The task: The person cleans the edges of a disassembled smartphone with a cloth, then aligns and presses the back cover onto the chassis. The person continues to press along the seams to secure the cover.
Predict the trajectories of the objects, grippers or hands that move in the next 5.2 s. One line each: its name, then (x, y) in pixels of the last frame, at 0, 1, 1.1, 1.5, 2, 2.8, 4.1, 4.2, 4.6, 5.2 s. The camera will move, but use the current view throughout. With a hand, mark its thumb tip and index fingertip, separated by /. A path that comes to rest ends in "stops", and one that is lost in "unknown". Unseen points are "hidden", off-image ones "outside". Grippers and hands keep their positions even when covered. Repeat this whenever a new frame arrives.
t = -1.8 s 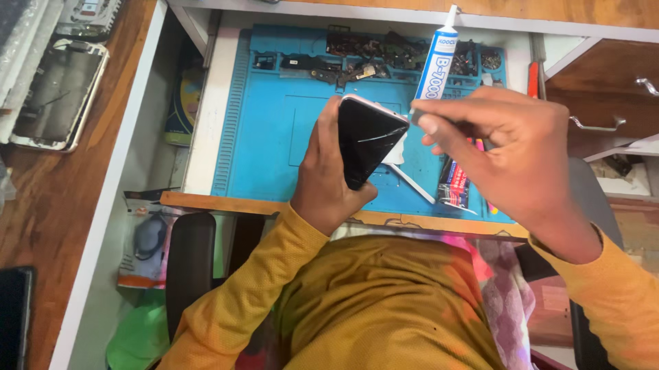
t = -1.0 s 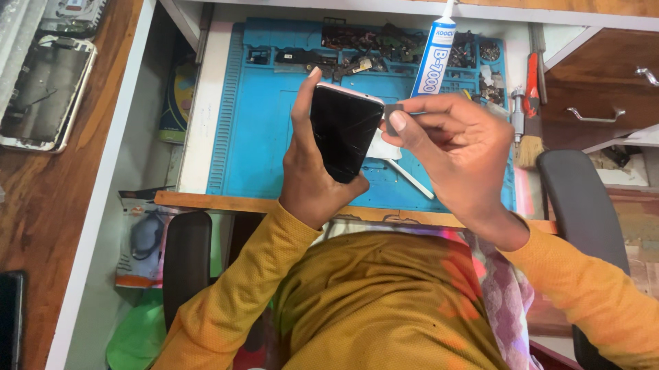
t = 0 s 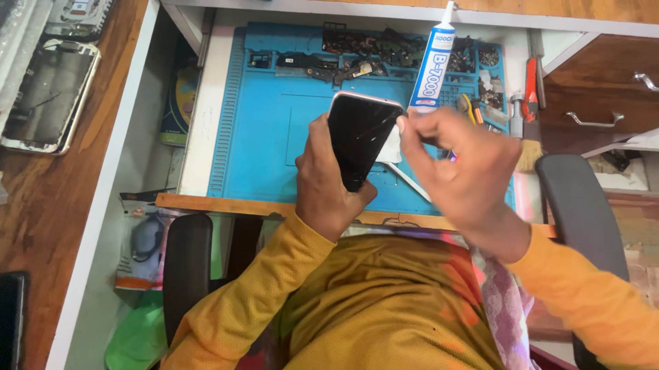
black smartphone with cracked screen: (360, 137) (356, 136) (358, 135) (352, 133) (358, 142) (359, 149) (327, 128) (328, 127) (344, 136) (363, 114)
pink phone back cover: hidden hidden hidden hidden hidden hidden (330, 123) (331, 124) (348, 134) hidden
small flat metal pry blade: (405, 116) (404, 127) (405, 126) (396, 114) (400, 119) (405, 136) hidden hidden (380, 130) (382, 127)
left hand: (368, 178)/(336, 112) (369, 176)/(331, 107) (366, 180)/(332, 109) (371, 181)/(321, 89) (375, 189)/(342, 92) (368, 194)/(342, 117) (346, 151)/(284, 82) (344, 151)/(285, 81) (361, 170)/(308, 88) (366, 159)/(253, 92)
right hand: (402, 119)/(412, 123) (405, 114)/(408, 109) (408, 111)/(410, 106) (407, 113)/(407, 100) (415, 118)/(409, 97) (415, 136)/(417, 132) (363, 201)/(368, 163) (368, 203)/(368, 168) (393, 150)/(380, 135) (418, 141)/(420, 125)

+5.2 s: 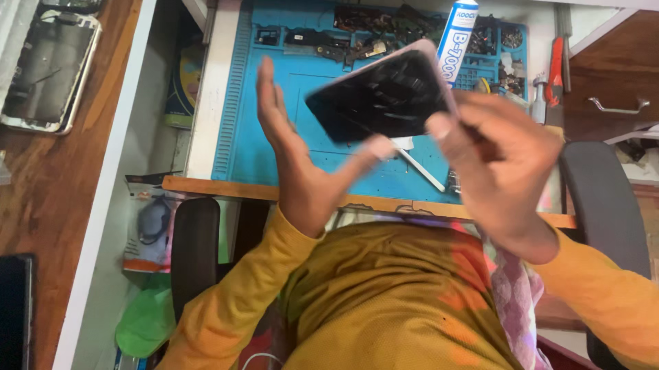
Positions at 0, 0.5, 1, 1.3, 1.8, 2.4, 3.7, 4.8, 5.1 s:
black smartphone with cracked screen: (379, 98) (347, 123) (352, 128) (355, 128) (378, 117) (360, 124) (388, 115) (370, 142) (359, 142)
small flat metal pry blade: (400, 113) (403, 110) (394, 106) (395, 117) (405, 101) (397, 123) (416, 108) (395, 127) (384, 132)
left hand: (380, 147)/(262, 70) (383, 147)/(342, 81) (392, 151)/(345, 91) (396, 150)/(346, 93) (396, 139)/(384, 113) (385, 138)/(358, 85) (398, 116)/(381, 86) (360, 110)/(365, 95) (347, 109)/(345, 92)
right hand: (438, 129)/(439, 112) (424, 120)/(422, 76) (405, 112)/(412, 97) (406, 123)/(411, 107) (419, 107)/(418, 91) (404, 123)/(406, 109) (424, 110)/(424, 97) (403, 128)/(396, 111) (389, 134)/(389, 121)

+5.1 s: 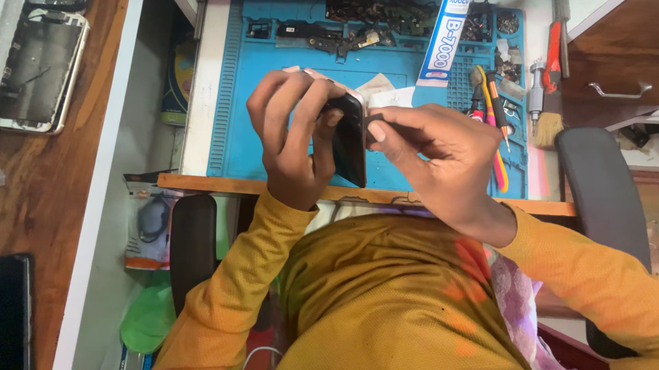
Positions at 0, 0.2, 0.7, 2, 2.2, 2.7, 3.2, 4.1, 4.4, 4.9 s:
black smartphone with cracked screen: (348, 137) (352, 136) (377, 126) (313, 122) (312, 121) (354, 140) (348, 144) (347, 145) (331, 138) (348, 141)
small flat metal pry blade: (373, 125) (377, 127) (396, 111) (362, 121) (360, 122) (367, 128) (385, 143) (391, 154) (373, 156) (385, 165)
left hand: (335, 103)/(332, 86) (342, 104)/(335, 84) (377, 96)/(368, 93) (321, 93)/(309, 78) (324, 90)/(315, 79) (341, 110)/(338, 94) (376, 121)/(360, 108) (376, 130)/(358, 112) (354, 117)/(336, 100) (380, 122)/(353, 107)
right hand: (377, 128)/(377, 114) (381, 128)/(383, 116) (398, 116)/(404, 106) (371, 132)/(370, 108) (369, 132)/(373, 114) (376, 137)/(382, 120) (383, 155)/(395, 147) (404, 164)/(391, 157) (394, 168)/(380, 152) (396, 190)/(384, 157)

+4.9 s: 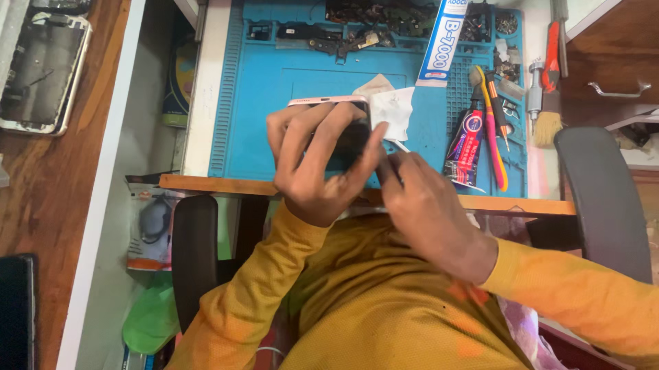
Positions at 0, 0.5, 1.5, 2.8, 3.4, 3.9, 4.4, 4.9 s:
black smartphone with cracked screen: (348, 144) (317, 130) (303, 137) (230, 108) (292, 130) (299, 159) (290, 163) (298, 162)
pink phone back cover: hidden (324, 89) (312, 109) (385, 70) (397, 53) (375, 79) (369, 84) (361, 96)
small flat metal pry blade: (385, 168) (366, 156) (365, 160) hidden hidden hidden hidden hidden
left hand: (379, 125)/(352, 111) (346, 116)/(314, 95) (296, 100)/(270, 91) (159, 84)/(165, 90) (323, 148)/(309, 144) (330, 207)/(315, 208) (316, 211)/(263, 156) (283, 201)/(276, 159)
right hand: (397, 192)/(384, 159) (382, 164)/(372, 154) (370, 171)/(364, 158) (444, 81)/(424, 82) (457, 71)/(436, 67) (432, 91)/(411, 84) (422, 94)/(404, 85) (410, 103)/(396, 98)

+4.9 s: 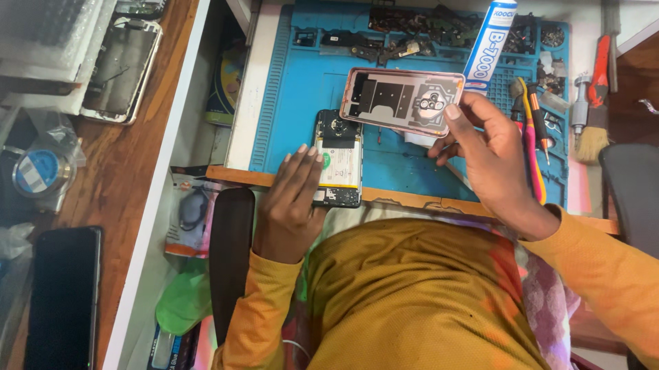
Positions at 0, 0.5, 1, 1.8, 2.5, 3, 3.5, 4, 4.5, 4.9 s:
black smartphone with cracked screen: (338, 159) (337, 160) (337, 163) (385, 153) (384, 155) (363, 151) (322, 148) (312, 146) stops
pink phone back cover: (403, 102) (413, 101) (472, 159) (466, 251) (474, 254) (465, 253) (426, 158) (388, 177) (365, 170) (365, 169)
left hand: (318, 196)/(318, 156) (298, 202)/(306, 148) (327, 151)/(312, 151) (362, 169)/(363, 125) (362, 171)/(354, 130) (348, 157)/(337, 117) (314, 144)/(294, 122) (383, 193)/(392, 124) (381, 200)/(375, 122) (379, 201)/(380, 120)
right hand: (451, 111)/(436, 105) (484, 95)/(456, 97) (515, 67)/(469, 100) (405, 168)/(403, 199) (407, 176)/(394, 189) (399, 167)/(381, 186) (459, 103)/(443, 106) (415, 109)/(390, 108) (385, 168)/(367, 151) (391, 161)/(375, 145)

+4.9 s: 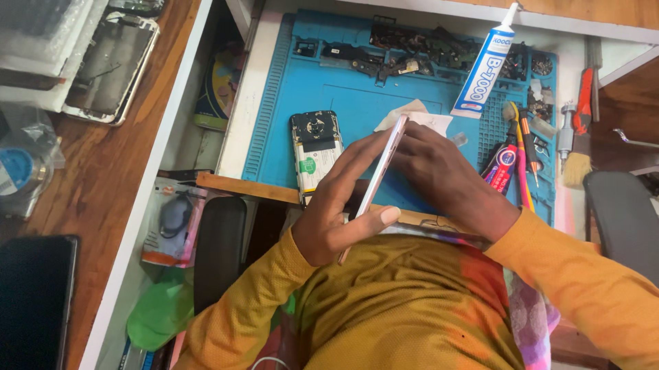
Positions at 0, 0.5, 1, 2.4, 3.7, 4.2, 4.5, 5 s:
pink phone back cover: (376, 183) (373, 178) (362, 177) (372, 184) (393, 198) (397, 200) (409, 206) (416, 212)
left hand: (390, 216)/(393, 133) (391, 208)/(380, 127) (390, 209)/(358, 116) (421, 266)/(346, 119) (434, 293)/(375, 131) (436, 289)/(379, 133) (445, 306)/(406, 148) (448, 307)/(426, 162)
right hand: (395, 173)/(380, 157) (409, 143)/(407, 132) (426, 140)/(407, 133) (414, 161)/(399, 156) (399, 173)/(396, 156) (410, 170)/(400, 157) (416, 176)/(415, 152) (425, 181)/(431, 158)

